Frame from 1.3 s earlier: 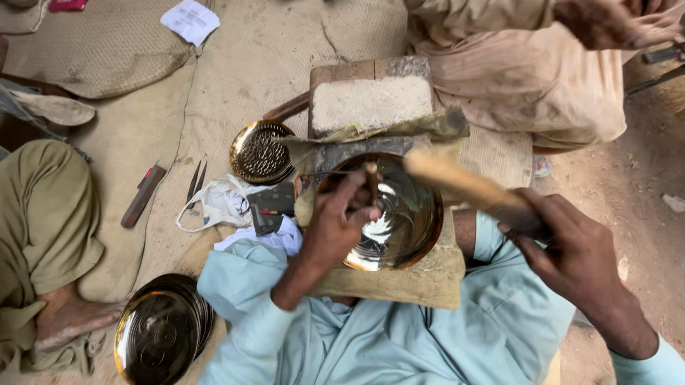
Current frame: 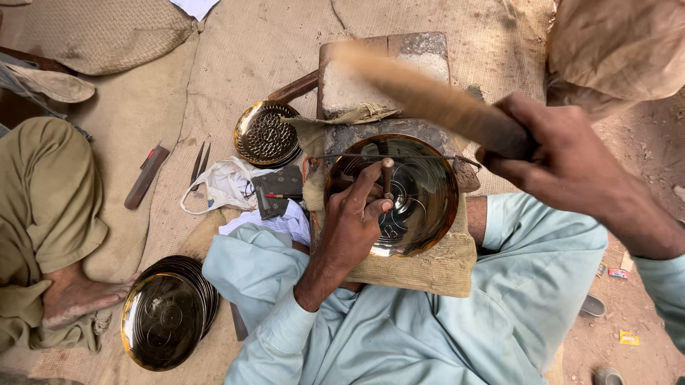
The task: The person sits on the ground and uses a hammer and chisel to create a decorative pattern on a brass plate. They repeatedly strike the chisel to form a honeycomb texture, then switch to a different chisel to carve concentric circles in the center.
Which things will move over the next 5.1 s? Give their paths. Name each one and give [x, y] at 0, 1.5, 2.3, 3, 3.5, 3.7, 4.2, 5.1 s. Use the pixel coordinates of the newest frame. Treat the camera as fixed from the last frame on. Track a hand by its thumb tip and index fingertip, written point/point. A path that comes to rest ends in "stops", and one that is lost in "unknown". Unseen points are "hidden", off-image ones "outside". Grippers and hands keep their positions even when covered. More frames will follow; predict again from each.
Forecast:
wooden mallet stick: [437, 101] [477, 178] [492, 213] [406, 132] [385, 168] [388, 153] [438, 122] [529, 251]
small metal chisel: [387, 180] [415, 188] [433, 213] [371, 188] [361, 202] [379, 188] [391, 182] [439, 222]
left hand: [392, 201]/[386, 159] [403, 202]/[426, 165] [408, 219]/[454, 199] [385, 207]/[370, 178] [378, 210]/[352, 189] [388, 205]/[374, 177] [394, 206]/[387, 166] [407, 227]/[456, 210]
right hand: [492, 164]/[496, 129] [513, 213]/[527, 180] [503, 234]/[521, 220] [478, 164]/[465, 129] [471, 168]/[450, 141] [480, 160]/[460, 121] [497, 171]/[500, 146] [504, 267]/[531, 246]

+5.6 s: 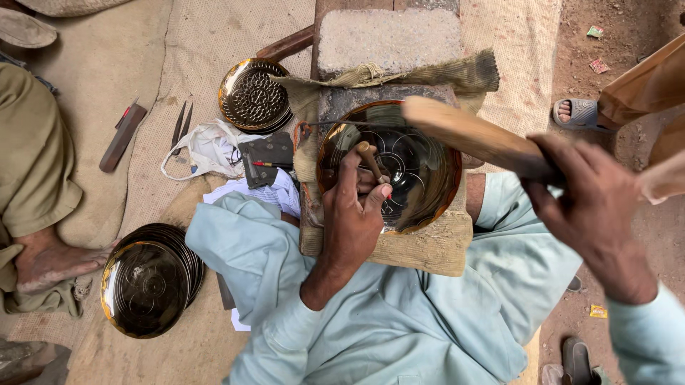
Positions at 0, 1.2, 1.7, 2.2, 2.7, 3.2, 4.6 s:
wooden mallet stick: [484, 141] [553, 185] [516, 196] [493, 137] [470, 126] [414, 123] [471, 79]
small metal chisel: [372, 164] [433, 185] [434, 194] [405, 167] [398, 166] [377, 169] [388, 162]
left hand: [389, 186]/[369, 148] [408, 202]/[451, 166] [405, 198]/[457, 178] [391, 189]/[411, 141] [394, 193]/[394, 146] [388, 194]/[374, 151] [400, 186]/[383, 145]
right hand: [526, 173]/[541, 143] [539, 207]/[554, 191] [524, 212]/[542, 193] [542, 151]/[549, 115] [540, 139]/[530, 104] [509, 121]/[504, 92] [523, 153]/[523, 120]

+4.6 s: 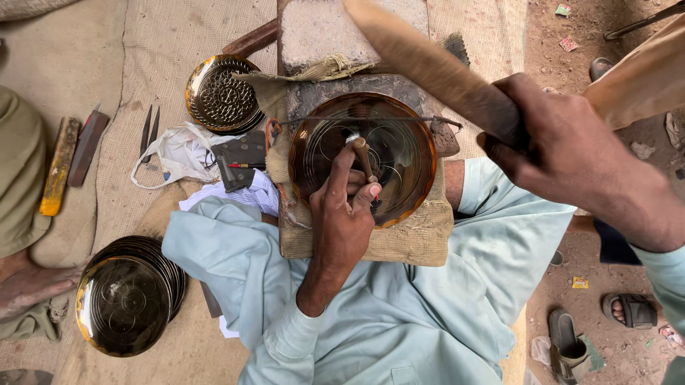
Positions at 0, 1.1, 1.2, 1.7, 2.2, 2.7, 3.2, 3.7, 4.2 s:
wooden mallet stick: [441, 73] [490, 220] [479, 213] [457, 194] [454, 199] stops
small metal chisel: [365, 160] [416, 211] [385, 190] [284, 179] [250, 147] [302, 172] [334, 172] stops
left hand: [379, 184]/[359, 144] [387, 218]/[434, 191] [377, 199]/[403, 164] [307, 207]/[282, 179] [279, 173]/[254, 144] [335, 202]/[313, 168] [361, 200]/[340, 166] stops
right hand: [496, 144]/[494, 111] [472, 236]/[495, 222] [465, 232]/[483, 216] [449, 229]/[461, 210] [446, 232]/[460, 211] stops

